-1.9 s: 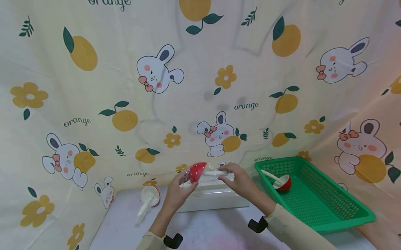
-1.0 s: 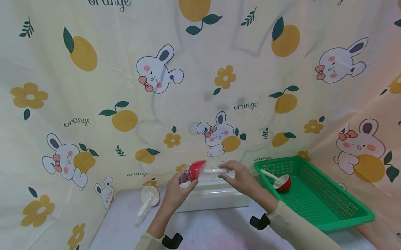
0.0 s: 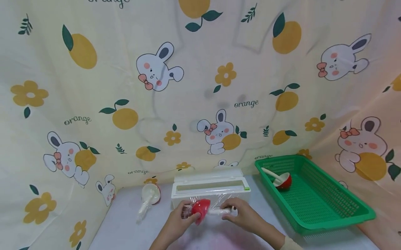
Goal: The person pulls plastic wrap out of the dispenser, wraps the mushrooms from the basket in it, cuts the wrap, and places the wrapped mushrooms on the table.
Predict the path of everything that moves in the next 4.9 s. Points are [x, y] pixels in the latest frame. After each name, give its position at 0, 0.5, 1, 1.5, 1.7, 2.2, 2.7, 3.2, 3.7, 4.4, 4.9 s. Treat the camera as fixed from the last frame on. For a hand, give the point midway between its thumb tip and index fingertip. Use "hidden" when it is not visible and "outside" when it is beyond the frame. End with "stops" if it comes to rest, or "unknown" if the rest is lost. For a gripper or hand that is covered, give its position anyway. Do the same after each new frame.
left hand: [201, 208] [206, 210] [207, 214] [206, 211] [206, 203] [215, 192] [222, 187] [233, 188] [246, 186] stops
right hand: [225, 214] [225, 217] [228, 218] [239, 205] [244, 200] [248, 189] [245, 186] stops

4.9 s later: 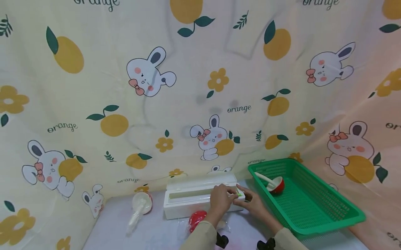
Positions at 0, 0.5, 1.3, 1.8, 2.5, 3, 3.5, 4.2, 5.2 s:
green slide cutter of the wrap dispenser: [239, 194] [233, 195] [197, 199] [172, 203] [168, 203] stops
left hand: [241, 194] [234, 195] [199, 200] [175, 203] [169, 204] [179, 204] [182, 209] [187, 216] [195, 220]
right hand: [239, 192] [239, 192] [240, 192] [239, 191] [239, 192] [240, 193] [239, 199] [236, 218] [225, 218]

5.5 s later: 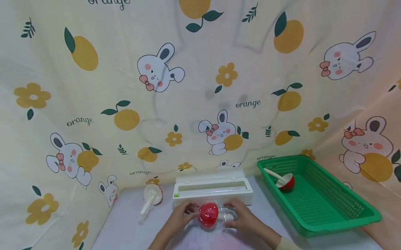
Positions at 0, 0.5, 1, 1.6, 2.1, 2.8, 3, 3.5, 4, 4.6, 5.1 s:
red-capped toy mushroom: [211, 215] [211, 216] [211, 218] [214, 211] [209, 212] [210, 215] [210, 213] [207, 215] [204, 213] [206, 210] [203, 212]
left hand: [203, 210] [204, 211] [205, 210] [207, 208] [202, 208] [203, 206] [204, 207] [201, 210] [196, 206] stops

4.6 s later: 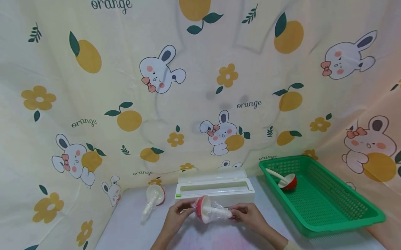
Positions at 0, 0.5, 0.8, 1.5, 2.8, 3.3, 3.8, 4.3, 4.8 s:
red-capped toy mushroom: [207, 210] [205, 212] [205, 212] [205, 204] [188, 197] [168, 190] [148, 190] [136, 197] [137, 201]
left hand: [199, 204] [197, 206] [198, 206] [197, 197] [186, 196] [167, 190] [146, 188] [137, 191] [136, 197]
right hand: [233, 211] [228, 212] [226, 213] [225, 211] [232, 202] [243, 188] stops

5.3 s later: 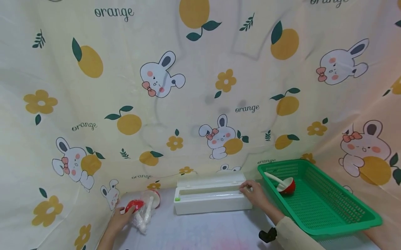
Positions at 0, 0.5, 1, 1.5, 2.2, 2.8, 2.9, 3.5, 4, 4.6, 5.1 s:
clear plastic wrap sheet: hidden hidden hidden [211, 195] [211, 193] [212, 192] [212, 191] [212, 188] [212, 186] [212, 183] [211, 180]
left hand: [132, 208] [139, 199] [167, 193] [185, 196] [187, 196] [188, 191] [188, 190] [187, 184] [186, 180] [185, 173] [183, 169]
right hand: [244, 188] [244, 187] [244, 187] [244, 188] [244, 187] [244, 185] [245, 184] [245, 179] [246, 174] [246, 168] [245, 163]

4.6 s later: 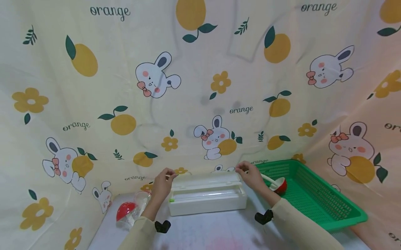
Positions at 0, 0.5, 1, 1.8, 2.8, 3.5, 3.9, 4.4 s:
clear plastic wrap sheet: [206, 183] [205, 181] [205, 178] [204, 174] [204, 171] [206, 178] [208, 192] [209, 214]
left hand: [179, 174] [178, 169] [177, 164] [175, 157] [172, 150] [170, 167] [172, 190] [176, 223]
right hand: [240, 168] [239, 163] [240, 158] [239, 148] [239, 140] [246, 155] [251, 176] [252, 206]

